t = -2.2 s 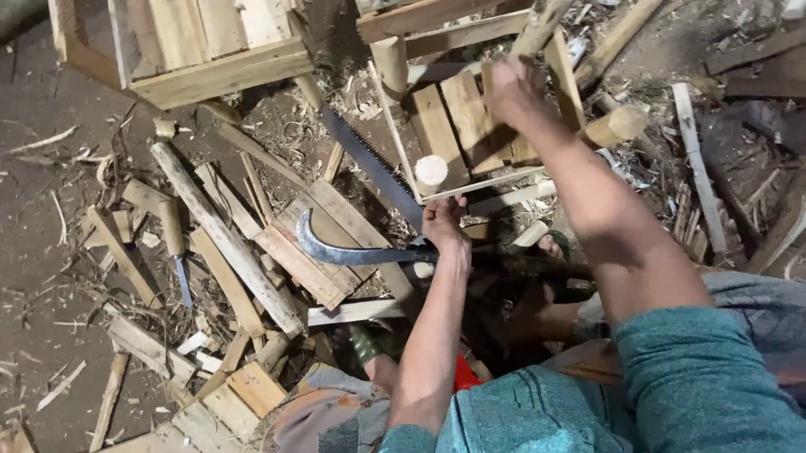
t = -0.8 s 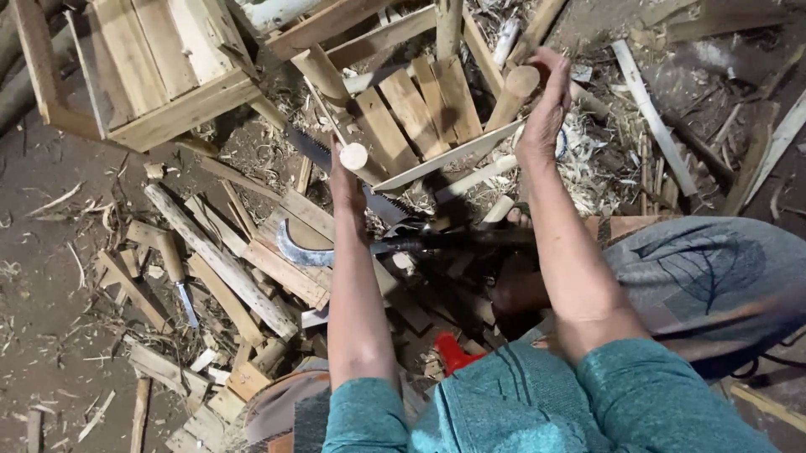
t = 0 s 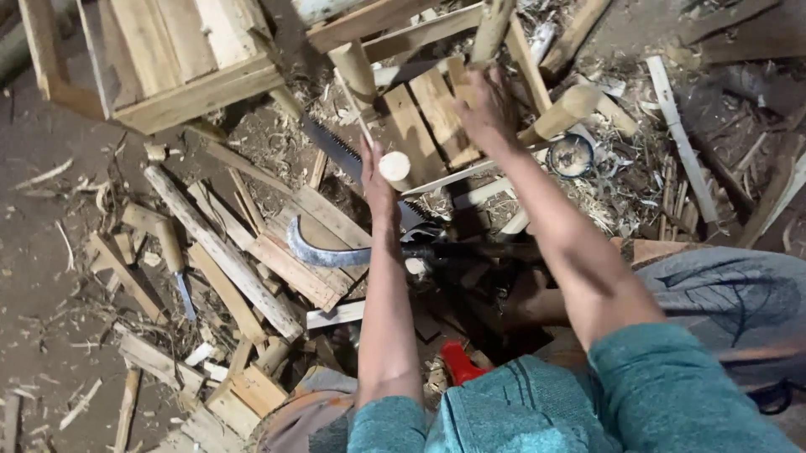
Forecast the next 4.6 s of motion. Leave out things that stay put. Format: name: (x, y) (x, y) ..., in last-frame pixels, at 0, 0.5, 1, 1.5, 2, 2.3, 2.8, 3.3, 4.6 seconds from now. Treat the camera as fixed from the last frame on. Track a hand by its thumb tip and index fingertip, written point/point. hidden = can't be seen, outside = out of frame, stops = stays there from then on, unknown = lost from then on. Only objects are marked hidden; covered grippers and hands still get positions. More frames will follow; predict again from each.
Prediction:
short dark-stained wooden plank: (496, 101) (488, 111) (494, 106) (498, 106) (491, 101) (491, 102) (496, 101) hidden (501, 117)
short narrow wooden slat: (463, 98) (466, 102) (466, 102) (466, 102) (466, 102) (466, 102) (460, 76) hidden (475, 110)
short wide pale wooden plank: (443, 117) (443, 117) (443, 117) (443, 117) (443, 117) (443, 117) (439, 116) (444, 113) (430, 108)
right hand: (458, 100)/(462, 80) (503, 130)/(491, 84) (477, 86)/(501, 86) (513, 101)/(507, 98) (507, 130)/(503, 78) (502, 129)/(495, 76) (451, 118)/(450, 85) (467, 101)/(460, 70) (469, 108)/(464, 51)

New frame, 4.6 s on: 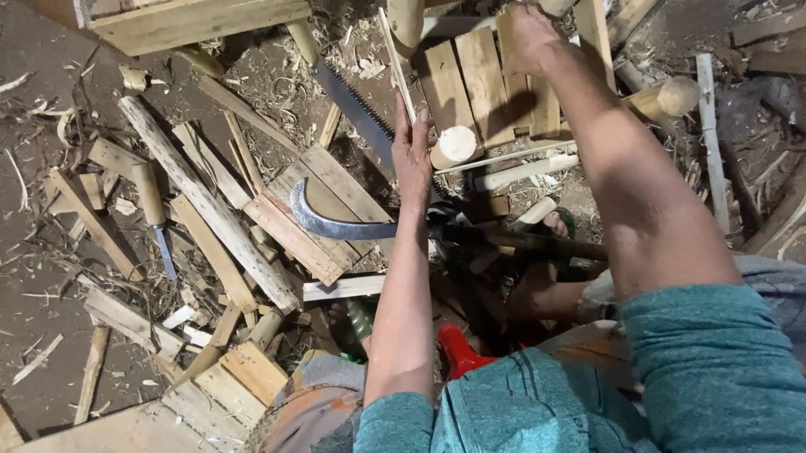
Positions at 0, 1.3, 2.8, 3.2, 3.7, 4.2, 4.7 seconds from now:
short dark-stained wooden plank: (543, 94) hidden (510, 96) (518, 85) (519, 96) (511, 96) (506, 96)
short narrow wooden slat: (515, 82) hidden (484, 68) (487, 68) (479, 79) (468, 84) (466, 84)
left hand: (427, 118)/(400, 93) (408, 123)/(383, 113) (478, 108)/(465, 88) (479, 99)/(485, 95) (495, 125)/(498, 86) (486, 139)/(487, 97) (475, 139)/(477, 90)
right hand: (509, 79)/(516, 11) (519, 62)/(500, 33) (526, 108)/(521, 98) (528, 101)/(525, 93) (532, 103)/(527, 99) (533, 103)/(530, 103) (529, 99)/(525, 77)

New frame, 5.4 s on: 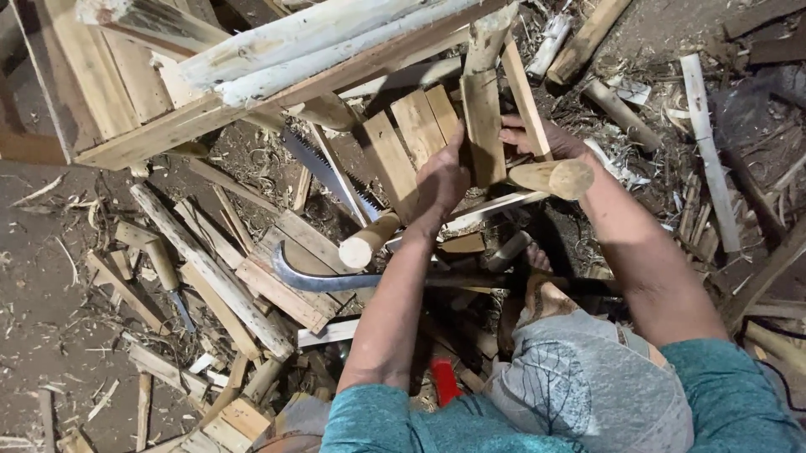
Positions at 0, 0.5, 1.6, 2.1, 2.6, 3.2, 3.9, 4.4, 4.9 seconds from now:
short dark-stained wooden plank: (484, 128) (472, 132) (472, 135) (463, 136) (461, 134) (462, 125) (469, 121) (472, 124) (476, 126)
short narrow wooden slat: (445, 118) (436, 114) (448, 129) (460, 167) stops
short wide pale wooden plank: (419, 130) (419, 130) (419, 130) (430, 170) (431, 172) (425, 169) (428, 162) stops
left hand: (468, 160)/(465, 123) (457, 138)/(453, 138) (470, 146)/(462, 146) (416, 127)/(405, 94) (418, 120)/(398, 100) (430, 126)/(418, 93) (457, 126)/(422, 93) (455, 124)/(426, 91) (465, 122)/(440, 89)
right hand: (500, 135)/(499, 116) (506, 137)/(503, 132) (497, 160)/(498, 151) (497, 158)/(492, 149) (498, 176)/(489, 155) (495, 150)/(491, 138) (504, 145)/(502, 130) (507, 149)/(507, 135) (502, 150)/(502, 143)

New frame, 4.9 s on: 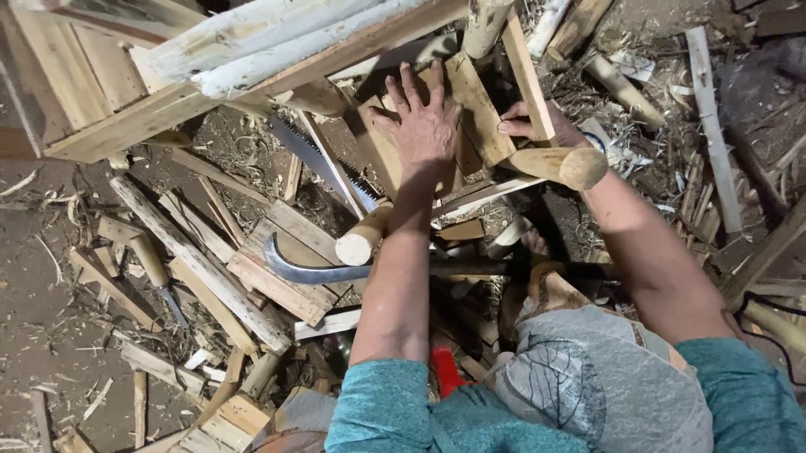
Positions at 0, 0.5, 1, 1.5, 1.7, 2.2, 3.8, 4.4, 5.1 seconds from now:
curved billhook with long wooden handle: (436, 268) (436, 268) (436, 268) (436, 268) (436, 268) (436, 268) (302, 408) outside (380, 356)
long pale split wooden stick: (199, 264) (199, 264) (199, 264) (199, 264) (199, 264) (199, 264) (225, 233) (67, 440) (248, 397)
short dark-stained wooden plank: (480, 109) (476, 95) (494, 59) stops
short wide pale wooden plank: (431, 145) (418, 111) (439, 90) stops
left hand: (463, 102)/(437, 66) (470, 109)/(428, 67) (443, 298)/(431, 255) (374, 344)/(351, 296) (334, 357)/(298, 317) (223, 386)/(125, 390) (322, 299)/(318, 286) outside outside
right hand: (502, 133)/(502, 126) (517, 114)/(517, 94) (609, 44)/(607, 35) (473, 125)/(466, 114) (465, 118)/(450, 105) (398, 101)/(395, 81) outside/(278, 413) outside (383, 386)/(389, 376)

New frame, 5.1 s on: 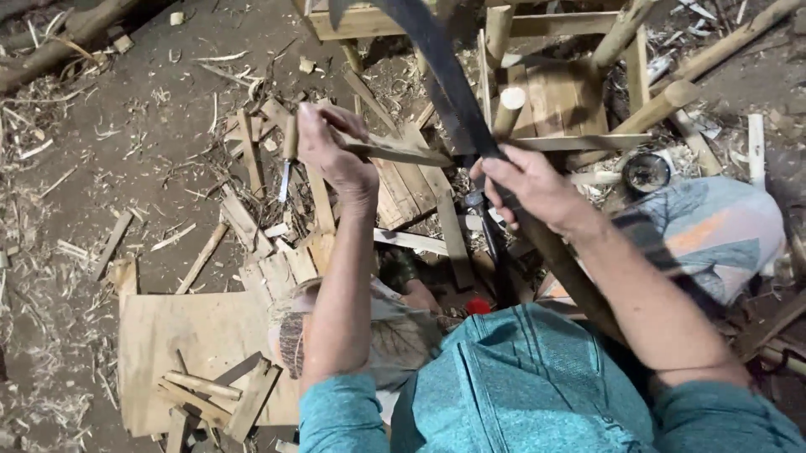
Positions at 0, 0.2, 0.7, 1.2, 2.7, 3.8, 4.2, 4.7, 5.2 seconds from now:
curved billhook with long wooden handle: (485, 151) (479, 167) (449, 203) (466, 194) (467, 175) (400, 218) (417, 203) (416, 202) (411, 208)
long pale split wooden stick: (384, 148) (403, 157) (393, 145) (394, 149) (346, 172) (336, 166) (332, 169) stops
left hand: (294, 116)/(340, 129) (322, 124)/(362, 139) (301, 140)/(336, 139) (307, 148)/(327, 136) (217, 170)/(271, 176) (246, 165)/(269, 160) (241, 165)/(262, 154) (233, 167)/(251, 155) (228, 175)/(253, 166)
right hand: (485, 158)/(480, 173) (477, 189)/(483, 195) (453, 218)/(459, 219) (460, 213)/(466, 212) (470, 195)/(475, 191) (417, 241)/(415, 229) (423, 231)/(430, 233) (423, 227)/(431, 232) (412, 232)/(424, 242)

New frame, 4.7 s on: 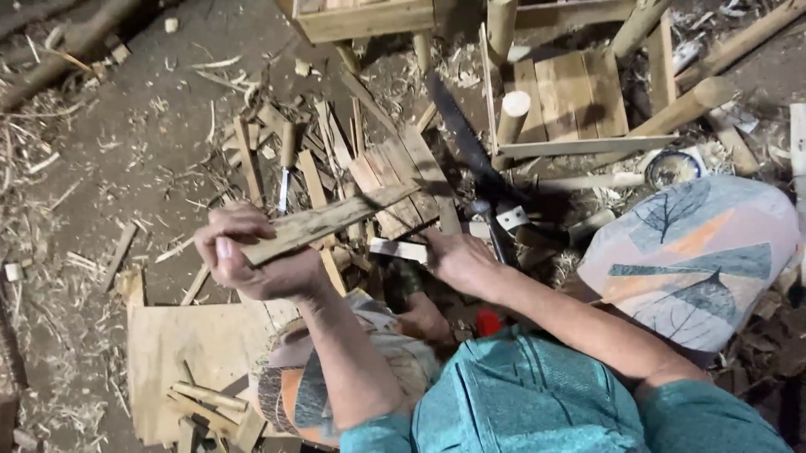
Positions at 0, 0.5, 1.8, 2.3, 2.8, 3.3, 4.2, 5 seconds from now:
curved billhook with long wooden handle: (422, 235) (416, 244) (420, 235) (424, 251) (405, 277) (404, 280) (413, 285) (415, 278)
long pale split wooden stick: (327, 219) (327, 219) (321, 213) (326, 222) (341, 220) (339, 233) (347, 246) (336, 243)
left hand: (220, 245)/(238, 231) (216, 250)/(243, 237) (209, 236)/(231, 223) (225, 248)/(231, 242) (253, 236)/(245, 237) (251, 253)/(244, 243) (249, 261)/(253, 253) (252, 256)/(251, 254)
right hand: (431, 259)/(439, 264) (418, 267)/(432, 276) (450, 256)/(437, 235) (426, 262)/(431, 255) (414, 290)/(416, 285) (414, 287)/(414, 283) (423, 297)/(427, 289) (418, 296)/(432, 293)

